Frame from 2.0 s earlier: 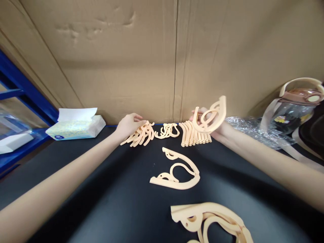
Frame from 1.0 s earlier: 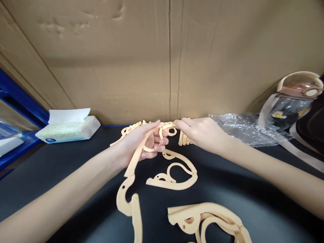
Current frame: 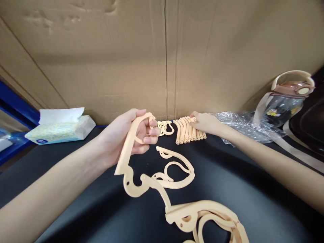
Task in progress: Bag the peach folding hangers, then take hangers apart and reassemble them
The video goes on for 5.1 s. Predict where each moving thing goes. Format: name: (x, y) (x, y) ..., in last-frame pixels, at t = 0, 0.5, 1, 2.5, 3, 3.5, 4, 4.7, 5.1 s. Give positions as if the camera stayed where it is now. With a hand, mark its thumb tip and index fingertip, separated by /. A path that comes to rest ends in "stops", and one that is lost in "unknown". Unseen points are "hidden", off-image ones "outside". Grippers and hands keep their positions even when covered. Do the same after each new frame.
peach folding hanger: (130, 148) (146, 141) (182, 98) (173, 105) (172, 116) (195, 119) (201, 117) (199, 129) hidden
left hand: (150, 115)/(150, 124) (144, 107)/(151, 119) (161, 104)/(166, 113) (155, 107)/(169, 117) (171, 124)/(173, 127) (169, 120)/(161, 134) (151, 133)/(147, 123) (160, 135)/(160, 131) (160, 131)/(155, 139)
right hand: (192, 122)/(191, 118) (189, 121)/(190, 115) (186, 104)/(183, 96) (197, 100)/(206, 96) (181, 117)/(179, 117) (186, 106)/(186, 119) (203, 120)/(203, 121) (202, 131)/(194, 132) (174, 159)/(179, 157)

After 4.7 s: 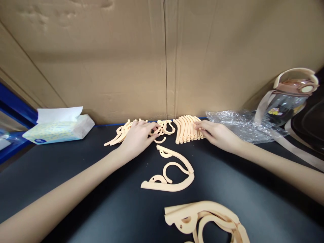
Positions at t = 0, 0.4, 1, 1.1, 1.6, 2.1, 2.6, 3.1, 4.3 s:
peach folding hanger: (172, 171) (172, 172) (191, 133) (200, 135) (228, 127) (167, 121) (161, 120) (162, 129) (177, 120)
left hand: (159, 134)/(159, 131) (160, 130)/(154, 139) (164, 109)/(162, 119) (166, 102)/(163, 114) (148, 114)/(140, 126) (138, 107)/(150, 128) (160, 125)/(168, 126) (174, 139)/(175, 138) (183, 120)/(175, 129)
right hand: (202, 130)/(195, 131) (174, 159)/(179, 157) (182, 110)/(180, 110) (181, 103)/(179, 106) (191, 95)/(187, 106) (197, 99)/(204, 98) (181, 117)/(181, 115) (178, 122)/(181, 133) (192, 112)/(189, 115)

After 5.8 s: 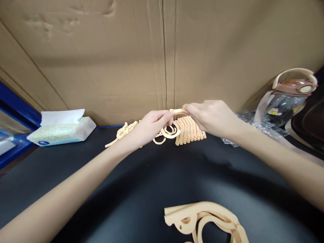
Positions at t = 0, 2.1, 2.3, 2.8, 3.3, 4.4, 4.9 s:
peach folding hanger: (176, 118) (173, 130) (195, 121) (203, 113) (201, 127) hidden hidden
left hand: (174, 113)/(167, 127) (171, 133)/(171, 142) (155, 121)/(157, 131) (136, 123)/(133, 123) (180, 148)/(177, 136) (181, 143)/(180, 137) (182, 189)/(174, 180)
right hand: (192, 113)/(187, 114) (187, 136)/(184, 142) (187, 113)/(190, 122) (206, 112)/(203, 112) (205, 131)/(200, 132) (203, 130)/(200, 131) (199, 230)/(195, 210)

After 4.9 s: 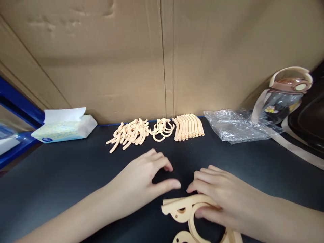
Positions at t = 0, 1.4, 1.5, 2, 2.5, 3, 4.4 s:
peach folding hanger: (201, 213) (236, 124) (228, 121) (164, 122) (164, 126) (162, 118) (160, 139)
left hand: (179, 182)/(172, 174) (141, 115)/(137, 126) (134, 117)/(131, 124) (157, 119)/(164, 127) (159, 121)/(168, 122) (158, 123)/(159, 126) (166, 148)/(171, 149)
right hand: (194, 218)/(191, 201) (198, 98)/(193, 103) (199, 97)/(191, 99) (187, 110)/(191, 106) (181, 125)/(187, 130) (191, 111)/(199, 113) (181, 123)/(178, 123)

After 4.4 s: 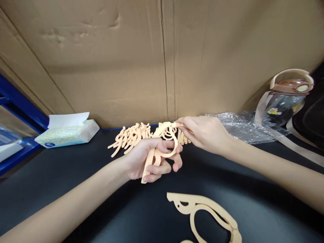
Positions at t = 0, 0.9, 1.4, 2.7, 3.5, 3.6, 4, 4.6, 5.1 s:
peach folding hanger: (162, 142) (157, 135) (156, 136) (180, 141) (180, 140) (180, 134) (170, 127) (184, 112) (221, 127)
left hand: (169, 151)/(174, 151) (170, 124)/(165, 138) (164, 141)/(166, 141) (179, 142)/(178, 139) (183, 144)/(178, 138) (188, 137)/(176, 134) (169, 109)/(172, 120) (171, 110)/(168, 123) (163, 118)/(161, 128)
right hand: (184, 125)/(181, 126) (184, 116)/(187, 117) (193, 113)/(194, 113) (198, 121)/(200, 117) (196, 119)/(199, 117) (197, 115)/(200, 114) (168, 113)/(173, 126) (183, 105)/(181, 109) (195, 95)/(189, 103)

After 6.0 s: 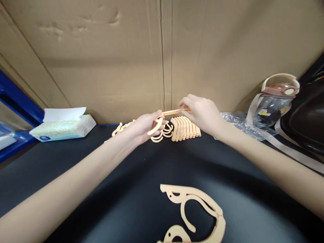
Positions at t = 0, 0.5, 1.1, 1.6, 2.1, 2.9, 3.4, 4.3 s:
peach folding hanger: (167, 116) (168, 130) (186, 105) (191, 123) hidden hidden hidden hidden
peach folding hanger: (197, 211) (197, 211) (197, 211) (197, 211) (189, 197) (198, 186) (224, 156) (163, 143)
left hand: (161, 113)/(161, 119) (170, 120)/(170, 131) (133, 119)/(129, 124) (174, 176)/(173, 161) (167, 163)/(167, 169) (170, 141)/(166, 158) (150, 117)/(148, 130) (177, 146)/(176, 145)
right hand: (183, 109)/(182, 109) (181, 124)/(177, 127) (183, 107)/(183, 106) (185, 132)/(181, 134) (176, 147)/(175, 147) (177, 146)/(180, 148) (186, 123)/(184, 133) (194, 142)/(188, 135)

